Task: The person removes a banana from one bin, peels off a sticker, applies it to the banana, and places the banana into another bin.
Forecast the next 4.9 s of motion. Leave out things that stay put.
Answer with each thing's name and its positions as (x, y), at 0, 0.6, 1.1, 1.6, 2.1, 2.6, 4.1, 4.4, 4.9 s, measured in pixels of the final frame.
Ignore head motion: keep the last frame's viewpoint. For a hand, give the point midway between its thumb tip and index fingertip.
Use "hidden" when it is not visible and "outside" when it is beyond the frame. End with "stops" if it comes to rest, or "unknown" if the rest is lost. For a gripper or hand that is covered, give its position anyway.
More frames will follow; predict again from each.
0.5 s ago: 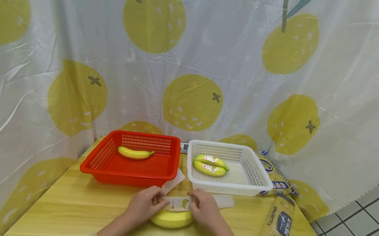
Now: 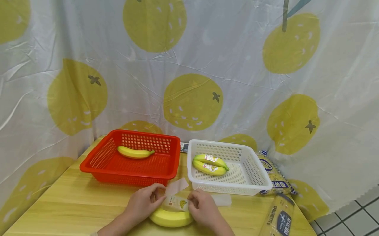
translucent sticker backing strip: (178, 203) (177, 199) (175, 198) (176, 195) stops
left hand: (161, 196) (168, 204) (169, 203) (172, 208) stops
right hand: (185, 203) (181, 204) (176, 206) (172, 206) (173, 205) (172, 206) stops

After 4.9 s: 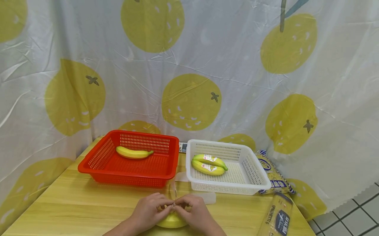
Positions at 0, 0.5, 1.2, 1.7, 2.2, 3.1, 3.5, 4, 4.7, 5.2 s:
right hand: (169, 208) (170, 207) (171, 207) (172, 205) (172, 205) (173, 204) (173, 204) (174, 204) stops

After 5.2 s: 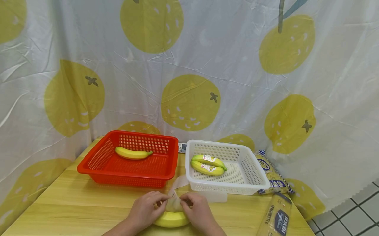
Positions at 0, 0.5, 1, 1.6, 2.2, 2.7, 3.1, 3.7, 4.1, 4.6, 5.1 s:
translucent sticker backing strip: (175, 198) (176, 199) (177, 200) (179, 200) (179, 200) (180, 200) (180, 199) (181, 199) (183, 197) (184, 195) (191, 195)
banana label sticker: (171, 203) (170, 203) (169, 202) (169, 200) (169, 199) (169, 199) (169, 198) (169, 196) (170, 194) (171, 194) (174, 206)
right hand: (176, 203) (177, 202) (178, 202) (179, 201) (181, 200) (181, 200) (182, 200) (183, 199) (185, 197) (183, 194) (175, 203)

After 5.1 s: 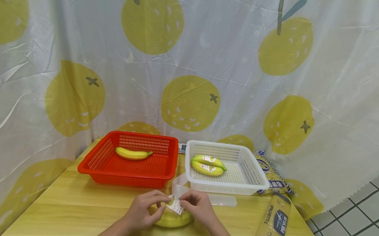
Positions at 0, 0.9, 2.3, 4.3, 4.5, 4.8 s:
yellow banana: (171, 220) (171, 220) (170, 214) (191, 230) (191, 230) (203, 226)
translucent sticker backing strip: (187, 193) (187, 193) (187, 193) (196, 196) stops
banana label sticker: (175, 206) (171, 220) (169, 211) hidden hidden (211, 228)
left hand: (163, 204) (161, 217) (164, 213) (190, 179) stops
right hand: (175, 202) (171, 216) (170, 213) outside outside (213, 229)

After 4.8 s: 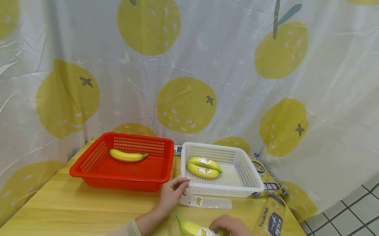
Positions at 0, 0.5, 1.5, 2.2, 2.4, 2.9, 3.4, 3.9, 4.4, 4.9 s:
yellow banana: (198, 231) (215, 177) (201, 179) (200, 178) (200, 178) (200, 178) (205, 178) stops
translucent sticker backing strip: (191, 200) (191, 199) (190, 200) (190, 200) (190, 200) (190, 199) (187, 199) (178, 197) stops
banana label sticker: (207, 233) (220, 178) (203, 179) stops
left hand: (186, 183) (185, 183) (185, 184) (185, 184) (185, 184) (185, 184) (181, 175) (127, 146) (115, 153) (116, 159)
right hand: (208, 234) (219, 185) (204, 181) (205, 180) (205, 180) (205, 179) (182, 172) (159, 184) stops

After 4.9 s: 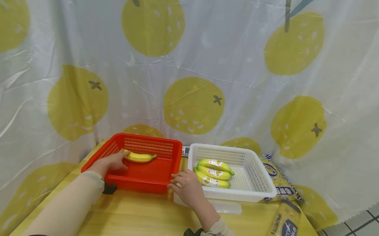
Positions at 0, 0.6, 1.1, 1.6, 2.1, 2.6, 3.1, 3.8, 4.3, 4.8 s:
yellow banana: (139, 157) (137, 160) (135, 163) (136, 164) (142, 159) (162, 205) (167, 231) (169, 233) stops
translucent sticker backing strip: (183, 200) (183, 200) (183, 200) (183, 201) (183, 202) (175, 190) (185, 199) (182, 197) (183, 201) (174, 206)
left hand: (123, 160) (123, 162) (121, 166) (122, 167) (129, 163) (139, 204) (148, 228) (151, 230) (161, 213) (168, 204)
right hand: (164, 185) (165, 185) (165, 185) (165, 185) (165, 184) (173, 179) (190, 185) (182, 197) (181, 200) (172, 206)

